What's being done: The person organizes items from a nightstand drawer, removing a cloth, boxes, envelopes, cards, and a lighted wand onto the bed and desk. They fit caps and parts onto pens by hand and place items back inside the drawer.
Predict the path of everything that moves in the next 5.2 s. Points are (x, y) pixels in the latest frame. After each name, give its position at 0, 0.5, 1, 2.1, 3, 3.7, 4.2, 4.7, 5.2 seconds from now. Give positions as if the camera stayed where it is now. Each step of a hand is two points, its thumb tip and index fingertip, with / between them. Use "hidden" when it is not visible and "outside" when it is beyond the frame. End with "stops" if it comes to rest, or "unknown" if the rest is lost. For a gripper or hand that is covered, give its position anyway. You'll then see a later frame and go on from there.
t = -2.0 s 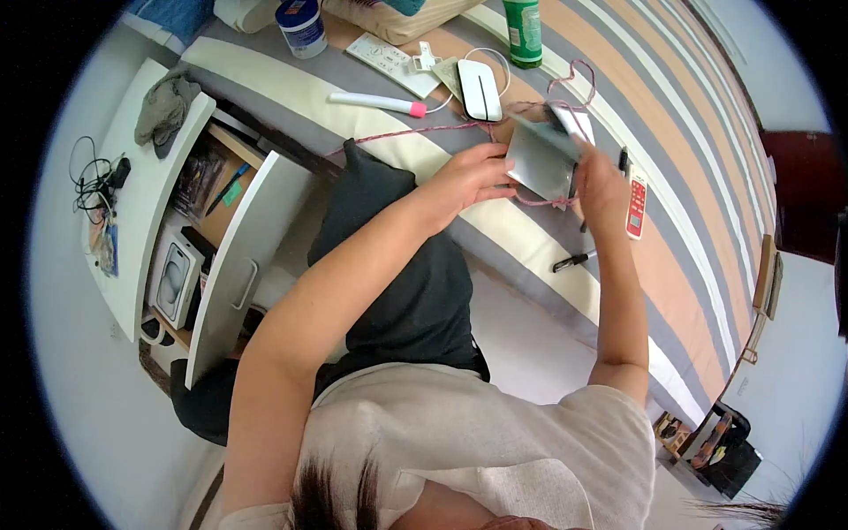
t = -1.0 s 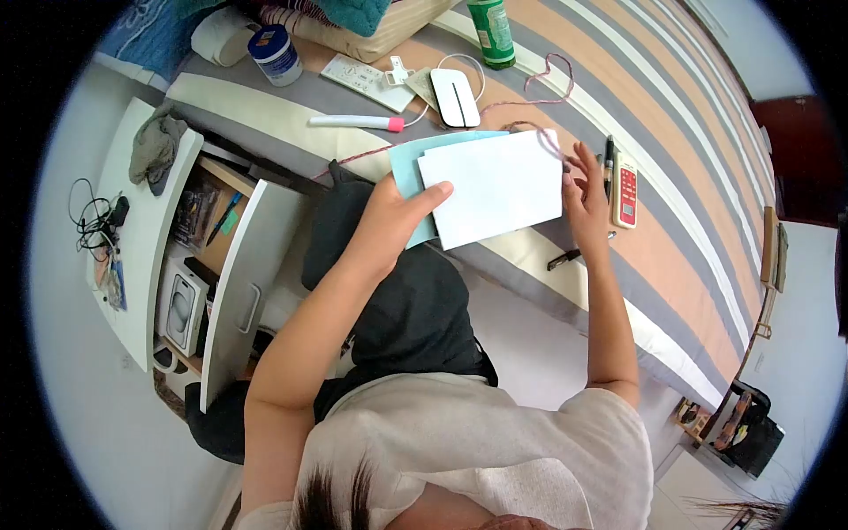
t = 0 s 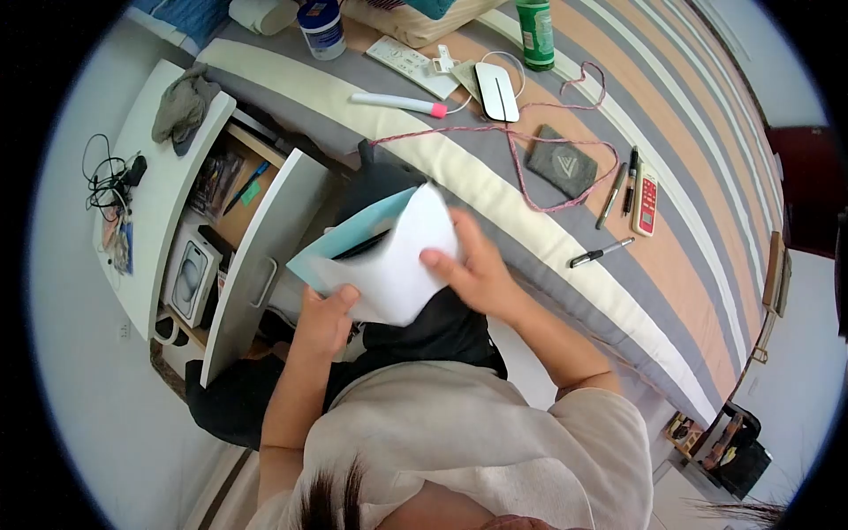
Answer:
stack of white paper and notebooks: (382, 256) (333, 243) (174, 270) (209, 217) (249, 190) stops
dark grey wallet: (562, 163) (543, 158) (557, 98) hidden hidden hidden hidden hidden hidden
white computer mouse: (496, 91) (496, 91) (496, 91) (496, 91) hidden (334, 187) (205, 224) (240, 208) (214, 213)
beige card packet: (466, 78) (466, 78) (466, 78) (466, 78) (466, 78) (466, 78) (478, 80) (324, 116) (224, 229)
left hand: (351, 281)/(345, 246) (303, 269)/(299, 243) (155, 287)/(157, 278) (203, 225)/(209, 217) (235, 230)/(228, 206) (311, 209)/(322, 175) (205, 220)/(207, 215) (235, 218)/(231, 203) (205, 218)/(207, 204)
right hand: (421, 255)/(431, 212) (549, 174)/(558, 146) (574, 106)/(571, 89) (221, 195)/(221, 185) (435, 82)/(460, 49) (365, 233)/(355, 180) (498, 92)/(506, 87) (382, 133)/(357, 114) (255, 200)/(236, 193)

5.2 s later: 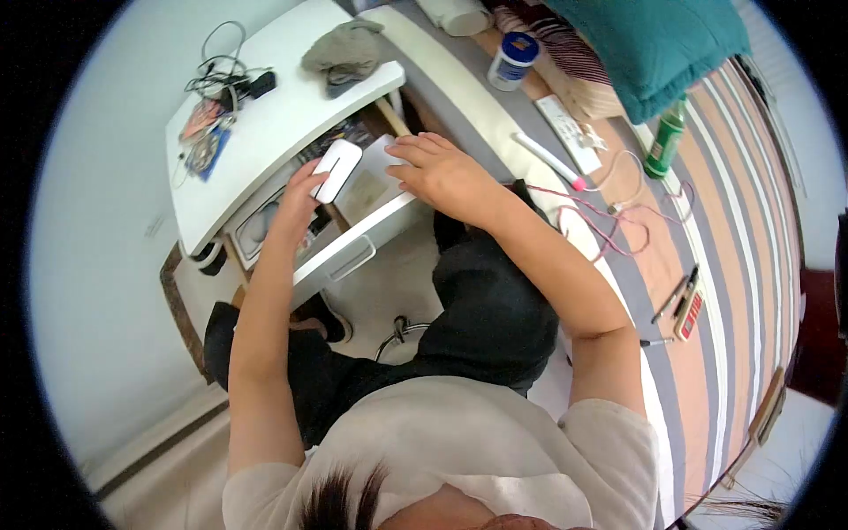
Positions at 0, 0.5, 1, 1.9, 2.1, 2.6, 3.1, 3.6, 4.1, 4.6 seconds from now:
white computer mouse: (335, 171) (372, 192) stops
white USB wand with pink cap: (549, 159) (549, 159) (549, 159) (555, 170) (551, 174) (575, 167) (560, 194) (540, 224) (499, 214) (448, 216)
pink cord: (617, 223) (617, 223) (617, 223) (630, 264) (633, 269) (624, 266) (640, 270) (620, 267) (602, 240) (614, 231)
white remote control: (567, 134) (567, 134) (585, 145) stops
left hand: (328, 171)/(329, 159) (357, 198)/(358, 174) (346, 182)/(348, 161) (549, 189)/(574, 175) (552, 187)/(568, 174) (588, 180)/(594, 159) (600, 211)/(595, 195) (585, 236)/(590, 228) (538, 215)/(556, 207) (484, 227)/(502, 202)
right hand: (409, 184)/(393, 167) (580, 155)/(595, 133) (602, 168)/(618, 146) (660, 292)/(664, 283) (671, 300)/(674, 292) (606, 274)/(621, 254) (625, 284)/(634, 260) (631, 273)/(628, 253) (587, 257)/(591, 247) (609, 241)/(619, 230)

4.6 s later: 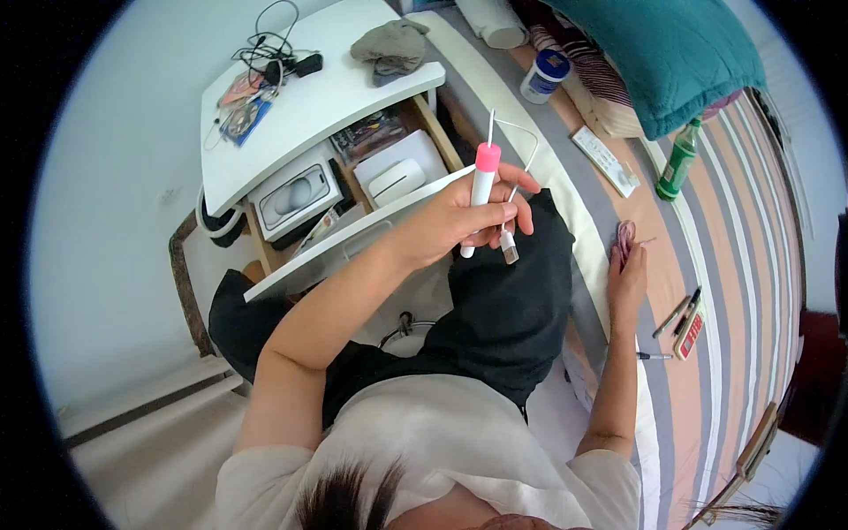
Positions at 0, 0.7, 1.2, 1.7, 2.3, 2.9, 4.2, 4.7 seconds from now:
white USB wand with pink cap: (480, 197) (311, 164) (320, 174) (358, 182) (379, 151) (362, 145) (353, 151) (343, 155)
pink cord: (624, 241) (415, 115) (365, 169) (327, 150) stops
left hand: (513, 207)/(530, 189) (322, 150)/(335, 135) (325, 164)/(333, 156) (346, 189)/(340, 174) (348, 191)/(344, 181) (316, 168)/(326, 168) (306, 165)/(306, 165) (301, 162)/(304, 167)
right hand: (618, 252)/(628, 243) (420, 129)/(412, 103) (339, 214)/(344, 208) (348, 167)/(353, 154) (397, 114)/(392, 116) (389, 143)/(387, 133) (393, 127)/(376, 125) (365, 157)/(361, 137)

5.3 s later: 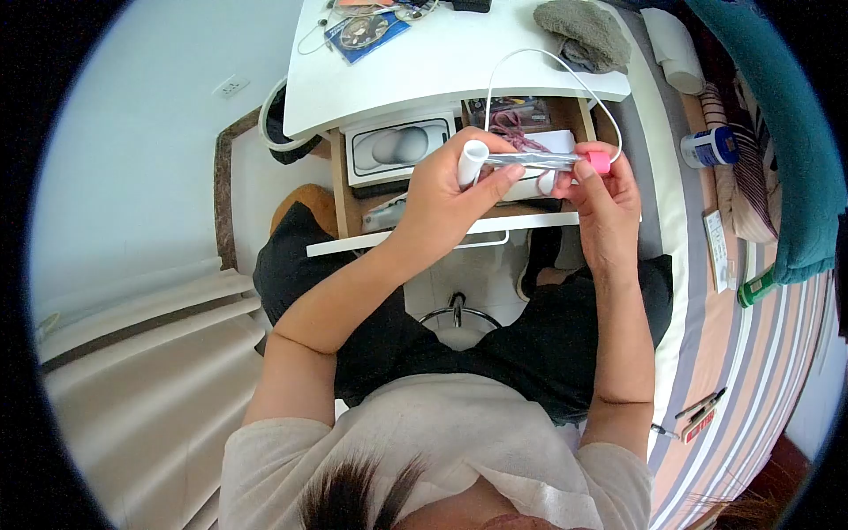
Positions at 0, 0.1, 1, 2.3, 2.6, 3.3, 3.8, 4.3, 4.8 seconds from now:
white USB wand with pink cap: (533, 160) (529, 159) (557, 168) (512, 208) (508, 205) (473, 168) (522, 135) (498, 154) (499, 147)
left hand: (515, 175)/(511, 159) (510, 167)/(505, 154) (524, 193)/(514, 176) (509, 214)/(522, 194) (504, 206)/(507, 188) (490, 147)/(508, 146) (547, 161)/(550, 144) (525, 180)/(549, 156) (555, 222)/(578, 194)
right hand: (579, 161)/(575, 145) (572, 164)/(570, 146) (601, 168)/(588, 156) (530, 222)/(536, 159) (510, 210)/(516, 148) (593, 165)/(567, 151) (669, 346)/(674, 333) (689, 434)/(701, 433) (669, 438)/(677, 432)

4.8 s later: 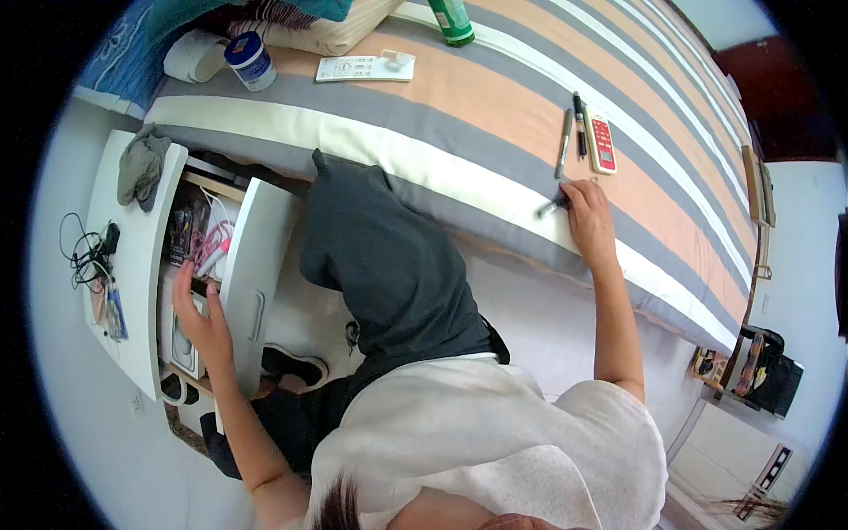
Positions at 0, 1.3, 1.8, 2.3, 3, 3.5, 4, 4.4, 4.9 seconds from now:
grey pen: (563, 143) (276, 179) (154, 368) (142, 392) (142, 400) (137, 385) (137, 384) (141, 384) (141, 391)
black retractable pen: (579, 125) (269, 150) (132, 339) (132, 359) (126, 385) (157, 394) (157, 394) (134, 361) (131, 359)
clear pen with black cap: (562, 199) (282, 138) (136, 323) (122, 308) (108, 355) (127, 356) (129, 352) (119, 323) (124, 300)
left hand: (206, 287)/(189, 264) (205, 249)/(191, 224) (132, 368)/(142, 352) (125, 378)/(124, 365) (124, 387)/(124, 373) (126, 417)/(115, 360) (123, 419)/(115, 355) (123, 389)/(122, 352) (127, 381)/(120, 373)
right hand: (574, 198)/(572, 185) (290, 189)/(289, 186) (157, 354)/(159, 348) (141, 335)/(142, 325) (129, 370)/(126, 359) (154, 379)/(155, 374) (155, 376)/(157, 372) (132, 336)/(133, 338) (143, 333)/(139, 322)

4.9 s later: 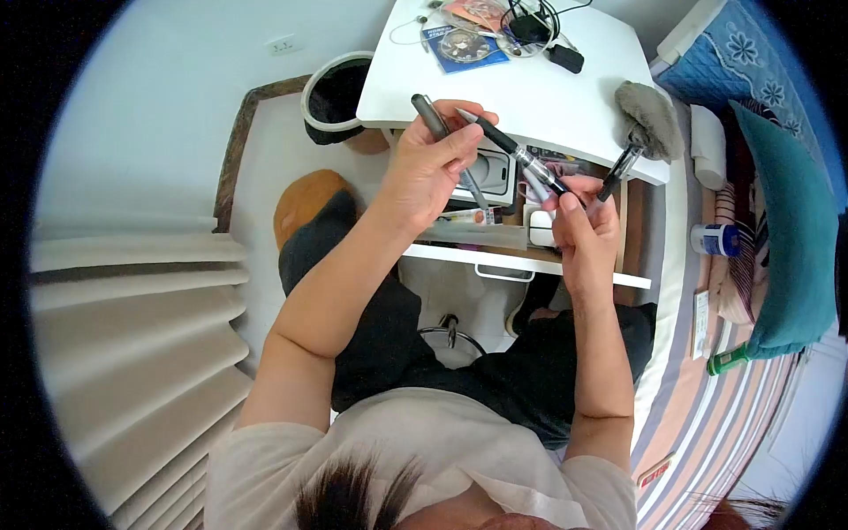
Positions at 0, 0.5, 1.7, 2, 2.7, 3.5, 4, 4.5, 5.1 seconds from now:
grey pen: (450, 152) (447, 143) (496, 235) (489, 241) (475, 245) (481, 246) (500, 224) (506, 224) (513, 209)
black retractable pen: (522, 156) (539, 91) stops
clear pen with black cap: (613, 178) (595, 94) (547, 254) (546, 262) (525, 279) (524, 282) (556, 268) (561, 268) (548, 251)
left hand: (473, 129)/(478, 110) (412, 99)/(454, 89) (406, 87)/(431, 85) (382, 81)/(442, 91) (342, 96)/(481, 124) (346, 102)/(485, 124) (441, 116)/(471, 128) (440, 118)/(472, 128) (493, 164)/(518, 179)
right hand: (564, 194)/(567, 180) (571, 107)/(583, 93) (503, 275)/(496, 233) (489, 277)/(492, 240) (486, 283)/(481, 243) (490, 286)/(487, 242) (507, 264)/(514, 226) (512, 263)/(519, 227) (512, 250)/(526, 221)

